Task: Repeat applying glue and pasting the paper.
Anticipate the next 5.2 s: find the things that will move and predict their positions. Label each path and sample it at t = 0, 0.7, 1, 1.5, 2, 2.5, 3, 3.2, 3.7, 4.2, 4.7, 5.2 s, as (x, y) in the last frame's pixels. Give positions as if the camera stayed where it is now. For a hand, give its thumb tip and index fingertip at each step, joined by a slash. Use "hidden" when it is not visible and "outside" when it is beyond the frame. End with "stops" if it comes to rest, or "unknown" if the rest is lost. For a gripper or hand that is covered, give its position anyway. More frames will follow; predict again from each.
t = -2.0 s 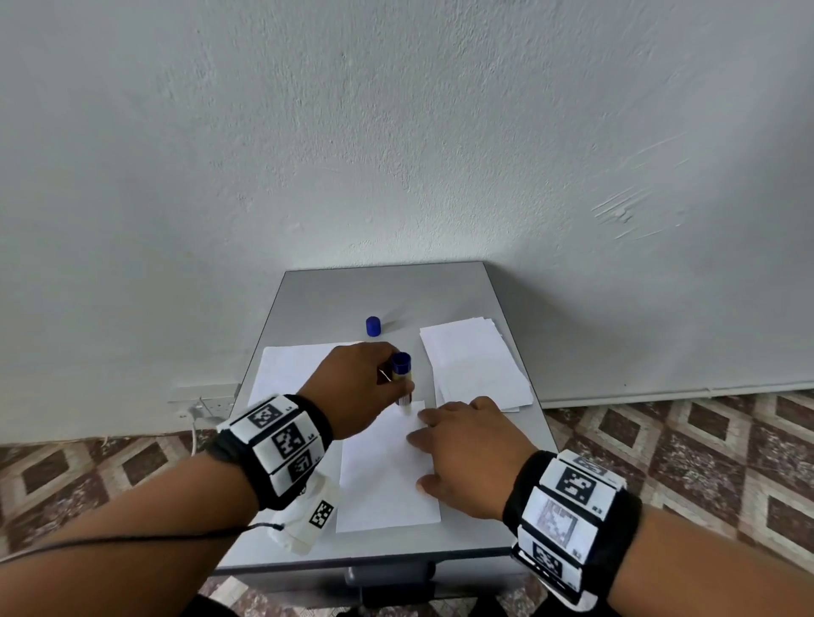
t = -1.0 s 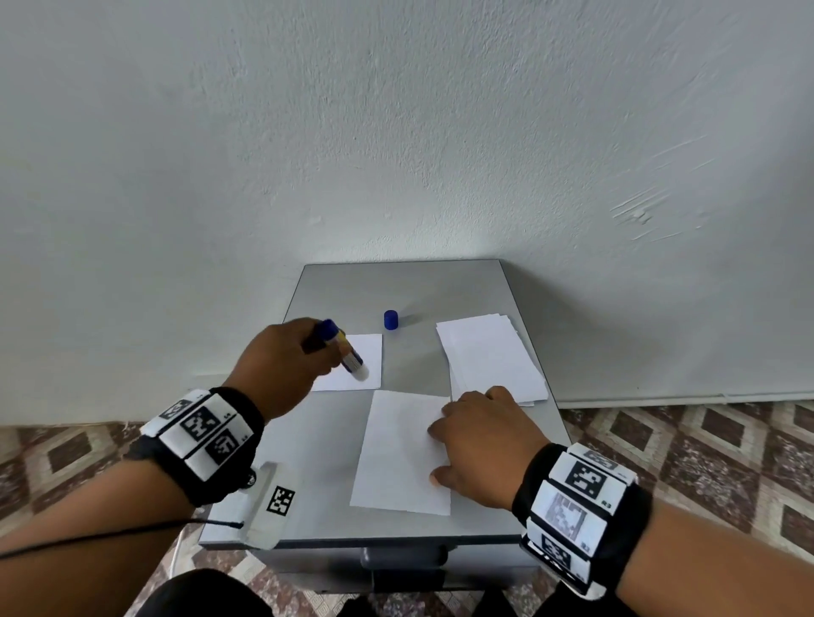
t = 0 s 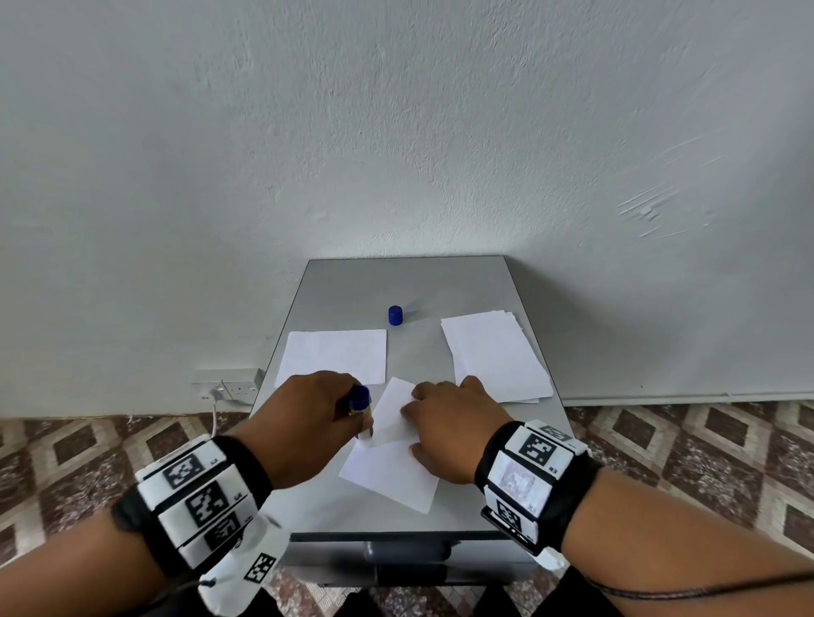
glue stick: (362, 412) (340, 362) (368, 368) (367, 395) (321, 373) (376, 367) (393, 379) (375, 352) (390, 377) (350, 444) (331, 292) (365, 289)
left hand: (369, 409)/(359, 413) (345, 351)/(337, 355) (372, 358)/(360, 363) (372, 391)/(361, 401) (326, 365)/(321, 372) (384, 361)/(371, 366) (400, 373)/(385, 380) (383, 343)/(370, 349) (395, 372)/(383, 378) (359, 441)/(345, 443) (325, 297)/(333, 296) (372, 287)/(364, 284)
right hand: (416, 434)/(412, 417) (411, 442)/(392, 416) (410, 439)/(404, 416) (405, 440)/(400, 416) (423, 434)/(429, 424) (407, 441)/(414, 419) (405, 441)/(410, 416) (405, 445)/(409, 406) (405, 446)/(414, 410) (405, 447)/(413, 406) (409, 453)/(414, 420) (417, 496)/(435, 469)

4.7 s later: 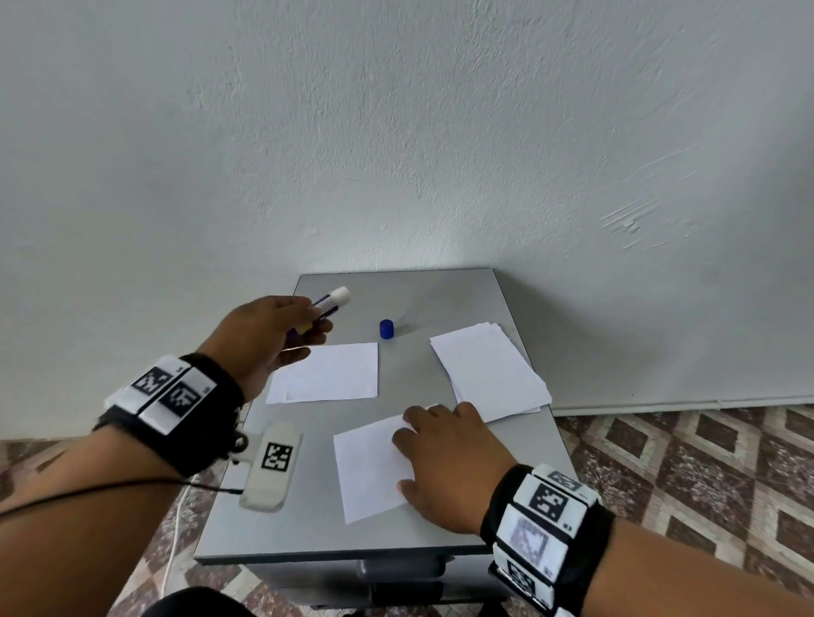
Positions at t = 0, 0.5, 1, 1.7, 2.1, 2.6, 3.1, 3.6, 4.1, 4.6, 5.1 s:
glue stick: (322, 308) (356, 303) (368, 311) stops
white paper sheet: (488, 369) (488, 369) (488, 369) (488, 369) (468, 358) (435, 367) (399, 451) (402, 461) stops
left hand: (315, 312)/(324, 311) (363, 301)/(355, 298) (370, 315)/(360, 307) (330, 311)/(314, 298) (343, 333)/(330, 323) (401, 346)/(388, 296) (344, 424)/(338, 437) (348, 441)/(332, 450) (351, 446)/(328, 447) (356, 450)/(339, 423) (355, 450)/(337, 420)
right hand: (401, 468)/(406, 433) (409, 511)/(428, 483) (414, 515)/(432, 487) (464, 386)/(488, 370) (479, 385)/(480, 374) (457, 348)/(456, 356) (434, 413)/(435, 411) (435, 419)/(436, 417) (435, 418)/(436, 413) (431, 423)/(436, 398) (412, 477)/(429, 417)

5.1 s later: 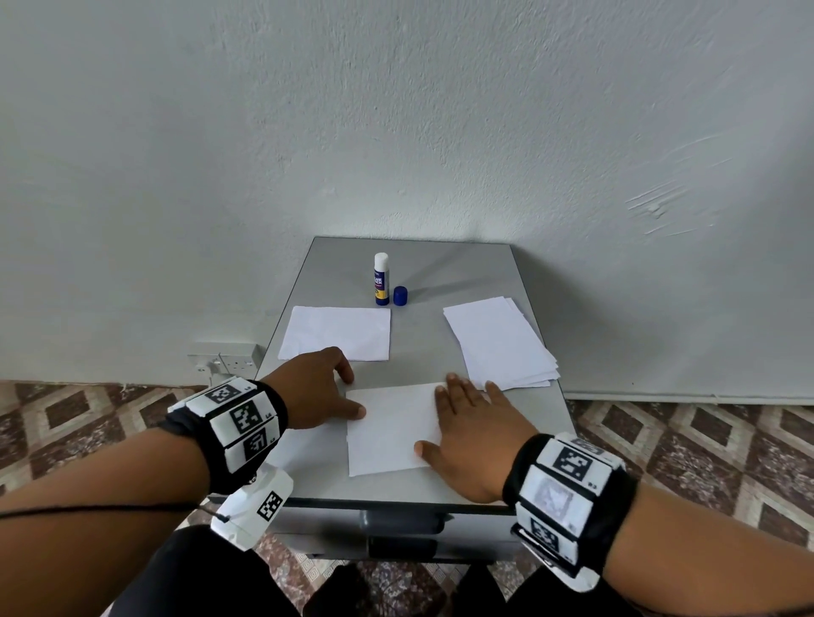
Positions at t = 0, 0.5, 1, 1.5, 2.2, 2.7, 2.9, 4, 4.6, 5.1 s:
white paper sheet: (410, 427) (388, 434) (400, 443) (401, 443) (403, 424) (406, 425) (406, 425) (411, 424) (383, 361) (351, 308)
left hand: (365, 409)/(348, 380) (349, 387)/(331, 368) (368, 385)/(350, 377) (366, 386)/(350, 379) (365, 397)/(351, 377) (365, 396)/(353, 372) (371, 393)/(362, 368) (351, 376)/(347, 378) (330, 335)/(331, 336) (305, 301)/(303, 303)
right hand: (421, 438)/(439, 383) (398, 452)/(382, 395) (425, 431)/(377, 402) (408, 431)/(420, 381) (452, 431)/(392, 424) (434, 444)/(446, 386) (445, 449)/(455, 390) (446, 449)/(454, 390) (440, 393)/(451, 341) (478, 342)/(496, 333)

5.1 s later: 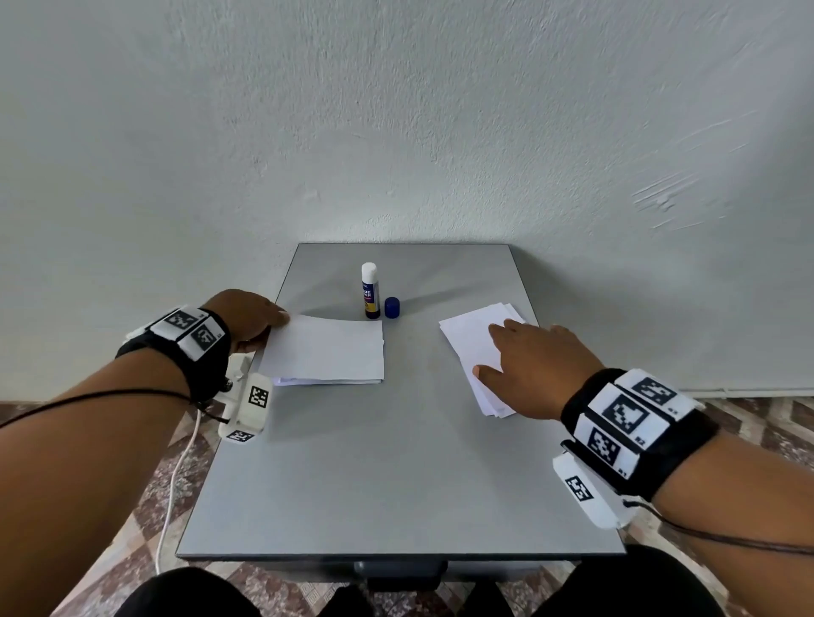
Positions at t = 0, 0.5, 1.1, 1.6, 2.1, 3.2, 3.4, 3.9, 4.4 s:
glue stick: (370, 290) (370, 290) (372, 288) (342, 270) (361, 342) (361, 394) (347, 399) (357, 364) (401, 371)
white paper sheet: (326, 349) (348, 363) stops
white paper sheet: (483, 347) (483, 347) (487, 339) (423, 422) (409, 455) (409, 451) (409, 451) (427, 467) (397, 468)
left hand: (287, 318)/(285, 320) (291, 309)/(273, 299) (387, 302)/(366, 284) (347, 270)/(330, 272) (373, 340)/(362, 346) (367, 390)/(360, 395) (353, 393)/(342, 403) (366, 357)/(354, 362) (411, 367)/(395, 366)
right hand: (478, 361)/(498, 348) (464, 380)/(502, 349) (499, 353)/(500, 355) (461, 487)/(450, 498) (415, 446)/(413, 412) (415, 447)/(412, 414) (416, 447)/(412, 412) (436, 440)/(410, 410) (405, 452)/(424, 413)

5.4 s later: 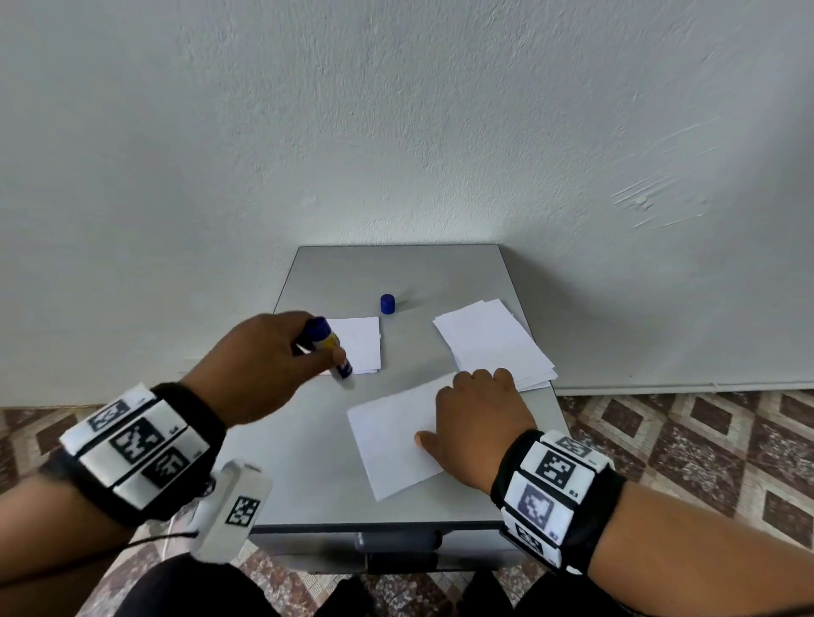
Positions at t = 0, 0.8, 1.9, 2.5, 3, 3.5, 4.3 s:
glue stick: (332, 351) (375, 360) (325, 371) (394, 357) (360, 401) (301, 373) (404, 318)
white paper sheet: (410, 433) (397, 441) (397, 440) (392, 448) (391, 440) (396, 438) (404, 440)
left hand: (341, 346)/(333, 358) (385, 356)/(367, 357) (333, 365)/(325, 375) (402, 354)/(387, 354) (369, 395)/(358, 400) (315, 371)/(310, 375) (407, 320)/(394, 308)
right hand: (420, 425)/(451, 410) (394, 437)/(398, 406) (418, 423)/(430, 409) (400, 432)/(409, 402) (400, 430)/(408, 402) (408, 433)/(422, 408) (408, 452)/(420, 427)

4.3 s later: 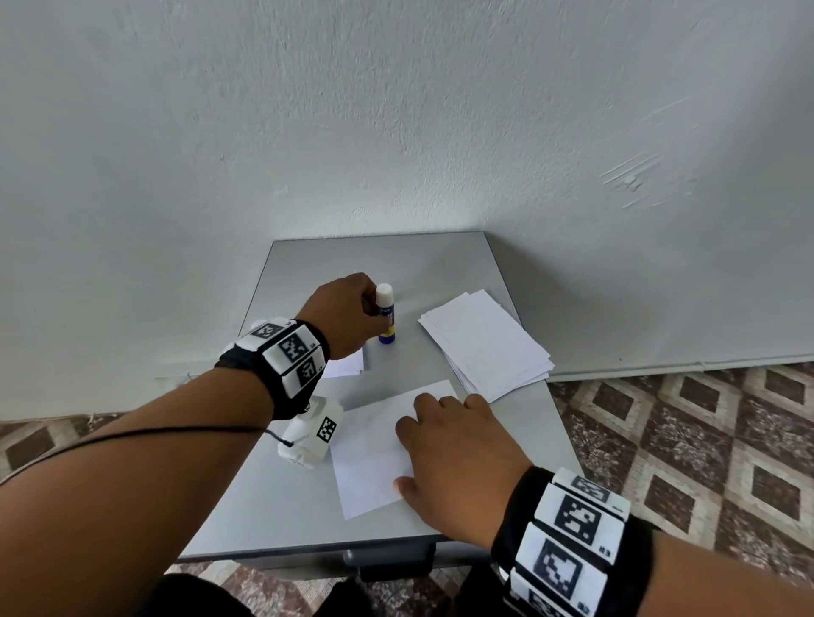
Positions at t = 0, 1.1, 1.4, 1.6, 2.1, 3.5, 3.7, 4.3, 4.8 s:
white paper sheet: (485, 343) (485, 343) (485, 343) (485, 343) (485, 343) (430, 370) (394, 434) (390, 443) (392, 447)
left hand: (389, 317)/(375, 303) (369, 301)/(374, 290) (364, 309)/(363, 285) (338, 314)/(335, 298) (355, 451)/(369, 418) (346, 388)/(341, 333) (342, 376)/(339, 377) (332, 404)/(330, 408) (334, 410)/(325, 414)
right hand: (395, 462)/(407, 432) (406, 498)/(426, 468) (405, 510)/(425, 474) (394, 464)/(409, 433) (453, 368)/(466, 347) (461, 358)/(465, 359) (423, 378)/(425, 389) (431, 401)/(438, 405) (429, 401)/(435, 403)

